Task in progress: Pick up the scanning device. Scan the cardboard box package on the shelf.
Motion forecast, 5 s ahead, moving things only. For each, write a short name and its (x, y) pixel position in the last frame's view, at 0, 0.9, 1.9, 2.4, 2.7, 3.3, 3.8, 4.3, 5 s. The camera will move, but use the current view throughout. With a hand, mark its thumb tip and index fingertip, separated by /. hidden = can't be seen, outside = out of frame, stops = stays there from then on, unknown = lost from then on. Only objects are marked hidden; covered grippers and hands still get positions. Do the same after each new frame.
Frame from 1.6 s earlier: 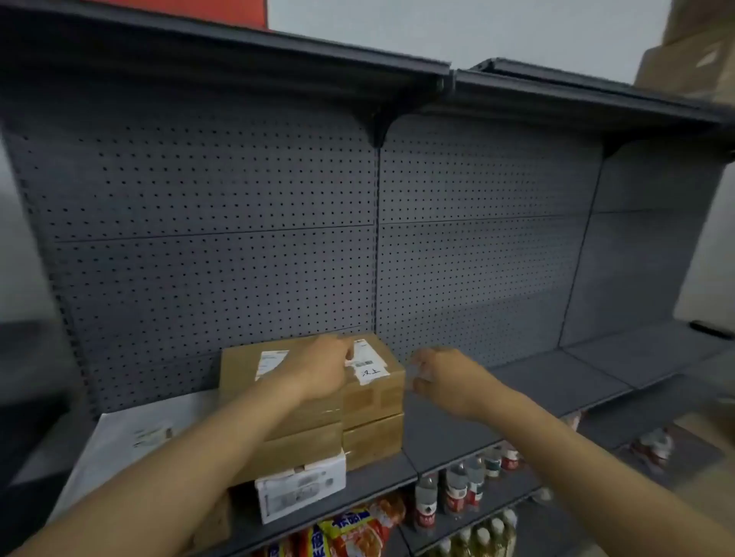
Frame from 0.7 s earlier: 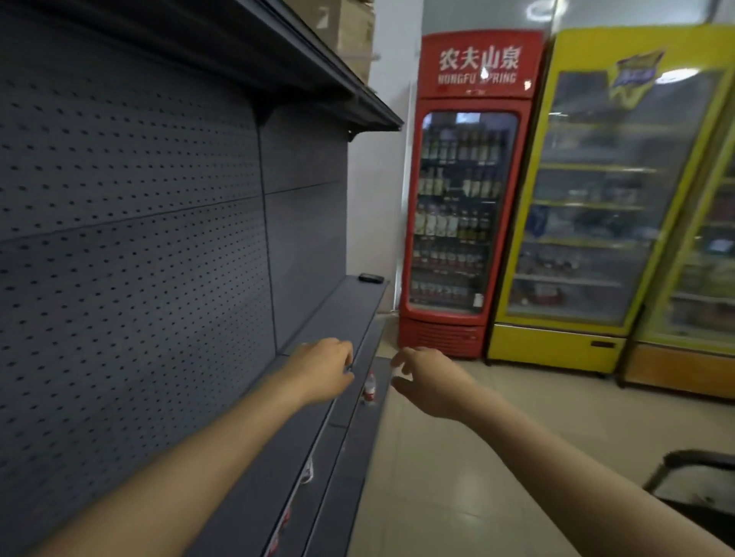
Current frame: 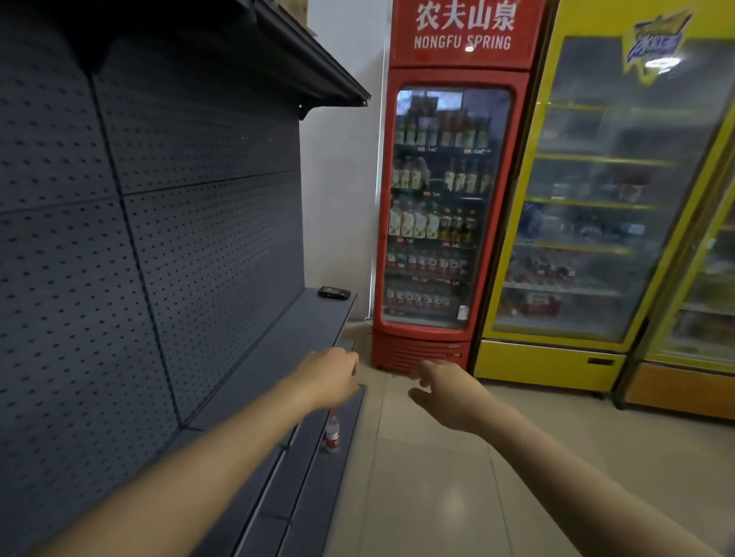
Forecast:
black handheld barcode scanner: (334, 293) (334, 293) (334, 293) (334, 293) (334, 293) (333, 294) (324, 282) (349, 285) (437, 343)
left hand: (359, 379)/(355, 370) (386, 273)/(383, 272) (348, 262)/(344, 263) (333, 273)/(327, 276) (330, 286)/(326, 290) (326, 294)/(320, 299) (322, 287)/(314, 291) (359, 297)/(352, 303) (471, 367)/(474, 381)
right hand: (408, 389)/(410, 373) (409, 277)/(410, 276) (370, 262)/(368, 262) (349, 273)/(347, 275) (343, 285)/(341, 286) (337, 298)/(336, 290) (331, 284)/(325, 285) (364, 285)/(345, 288) (456, 332)/(431, 358)

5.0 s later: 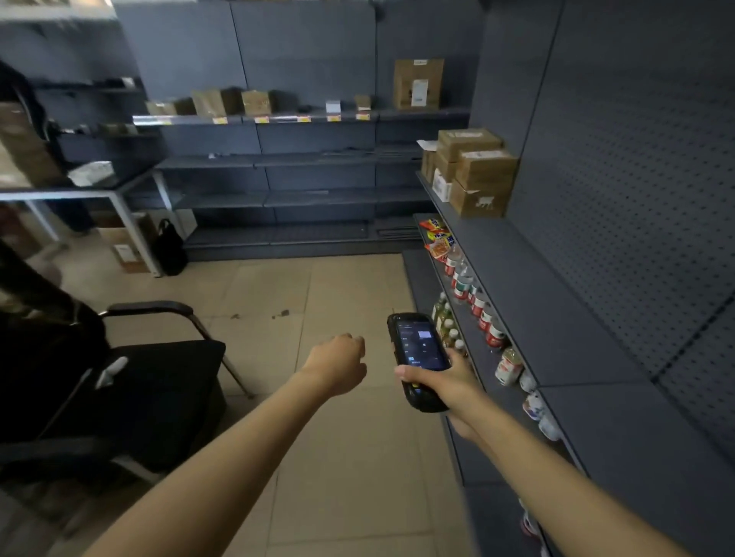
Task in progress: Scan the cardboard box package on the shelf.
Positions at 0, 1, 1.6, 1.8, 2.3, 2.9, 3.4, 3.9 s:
black handheld barcode scanner: (419, 358) (396, 228) (398, 188) (407, 181) (405, 174) (447, 159) (461, 153) (470, 158)
left hand: (364, 360)/(362, 346) (358, 234)/(357, 232) (369, 188)/(369, 186) (377, 177)/(377, 177) (376, 167)/(376, 167) (432, 156)/(438, 156) (462, 150)/(471, 150) (466, 156)/(479, 149)
right hand: (392, 375)/(421, 348) (397, 216)/(392, 226) (407, 179)/(399, 186) (416, 170)/(407, 181) (414, 163)/(406, 176) (456, 151)/(450, 160) (470, 147)/(465, 153) (477, 149)/(475, 160)

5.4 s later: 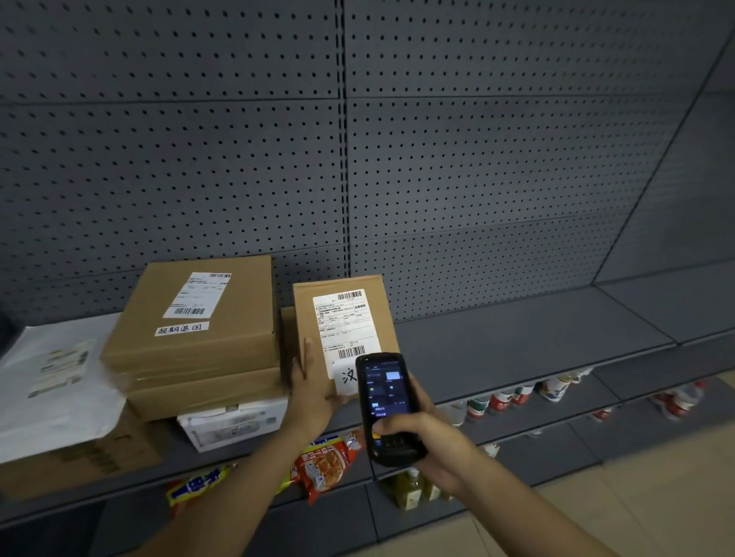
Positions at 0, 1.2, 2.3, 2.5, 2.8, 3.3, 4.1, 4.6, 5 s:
black handheld barcode scanner: (388, 407) (390, 430) (410, 382) (416, 369) (444, 360) (495, 319) (481, 320) (471, 314) (428, 304)
small cardboard box marked 汶上: (345, 333) (345, 335) (344, 340) (354, 339) (388, 326) (428, 313) (428, 325) (426, 323) (436, 323)
left hand: (353, 394)/(303, 335) (362, 403)/(305, 350) (353, 403)/(306, 347) (357, 398)/(313, 345) (387, 378)/(348, 322) (449, 342)/(406, 302) (447, 342)/(409, 312) (445, 339)/(406, 308) (396, 336)/(385, 307)
right hand: (376, 440)/(374, 380) (377, 466)/(369, 395) (391, 412)/(405, 359) (394, 396)/(413, 348) (425, 381)/(443, 337) (482, 334)/(487, 305) (475, 336)/(474, 312) (463, 330)/(465, 305) (420, 323)/(425, 296)

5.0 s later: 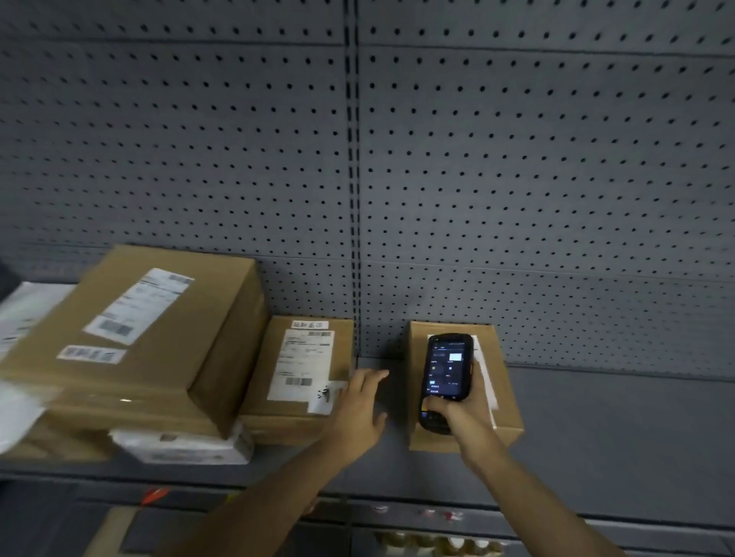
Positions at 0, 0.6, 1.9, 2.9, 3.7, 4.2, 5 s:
black handheld barcode scanner: (447, 380) (349, 403) (357, 542) outside outside outside outside
small taped cardboard box marked 济宁: (300, 374) (313, 374) (322, 437) (300, 506) (273, 506) (261, 513) (258, 537)
left hand: (388, 411)/(386, 365) (263, 423)/(283, 374) (293, 537)/(262, 462) outside outside outside/(176, 551) outside/(200, 526)
right hand: (424, 407)/(447, 364) (328, 430)/(353, 380) outside/(389, 477) outside outside outside outside

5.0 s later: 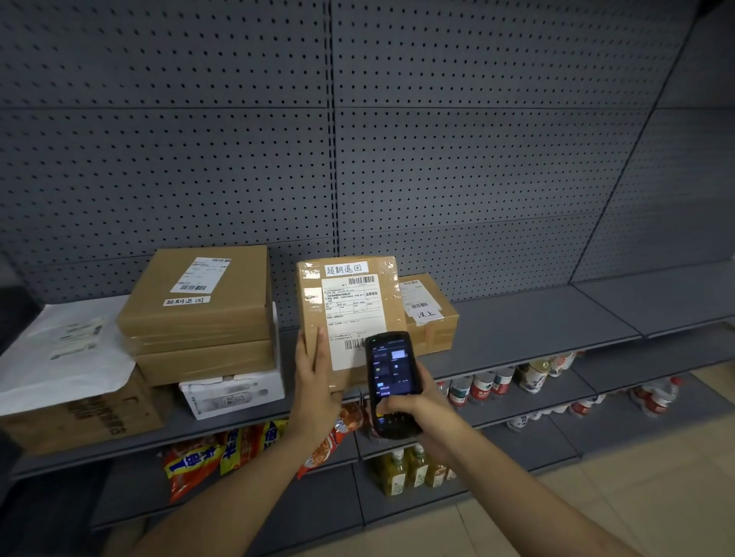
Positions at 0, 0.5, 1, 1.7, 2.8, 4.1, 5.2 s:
black handheld barcode scanner: (393, 381) (455, 306) (470, 269) (464, 271) (356, 278) (272, 295) (213, 293)
small taped cardboard box marked 济宁: (350, 319) (391, 270) (411, 270) (414, 272) (421, 275) stops
large flat cardboard box with shipping label: (199, 294) (199, 294) (199, 294) (199, 294) (199, 294) (215, 295) (225, 260)
left hand: (345, 388)/(318, 327) (389, 321)/(368, 266) (423, 288)/(396, 256) (417, 293)/(400, 262) (327, 321)/(310, 294) (160, 337)/(143, 299) (183, 335)/(162, 297)
right hand: (377, 414)/(385, 362) (439, 320)/(448, 291) (457, 277)/(464, 260) (451, 279)/(460, 262) (345, 291)/(351, 264) (253, 302)/(265, 285) (197, 302)/(193, 297)

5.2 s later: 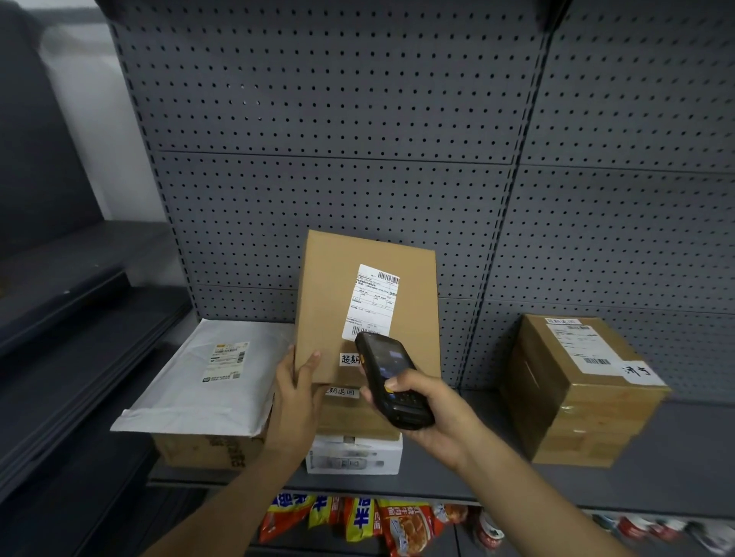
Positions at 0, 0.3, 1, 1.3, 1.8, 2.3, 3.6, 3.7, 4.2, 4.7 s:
black handheld barcode scanner: (393, 378) (388, 381) (386, 381) (391, 385) (468, 404) (532, 416) (525, 428) (524, 429) (518, 425) (482, 407)
large flat cardboard box with shipping label: (369, 310) (367, 311) (365, 316) (368, 318) (420, 333) (465, 360) (472, 403) (471, 405) (467, 405) (474, 398)
left hand: (327, 392)/(319, 351) (324, 393)/(318, 351) (321, 392)/(313, 350) (322, 395)/(314, 350) (379, 403)/(367, 355) (443, 410)/(428, 370) (455, 445)/(438, 416) (453, 450)/(437, 419) (442, 448)/(433, 420) (424, 398)/(433, 379)
right hand: (381, 391)/(365, 372) (378, 393)/(360, 369) (375, 396)/(363, 371) (375, 406)/(374, 361) (440, 426)/(475, 373) (502, 436)/(537, 393) (511, 448)/(525, 408) (510, 449)/(527, 406) (504, 441)/(518, 400) (466, 415)/(469, 395)

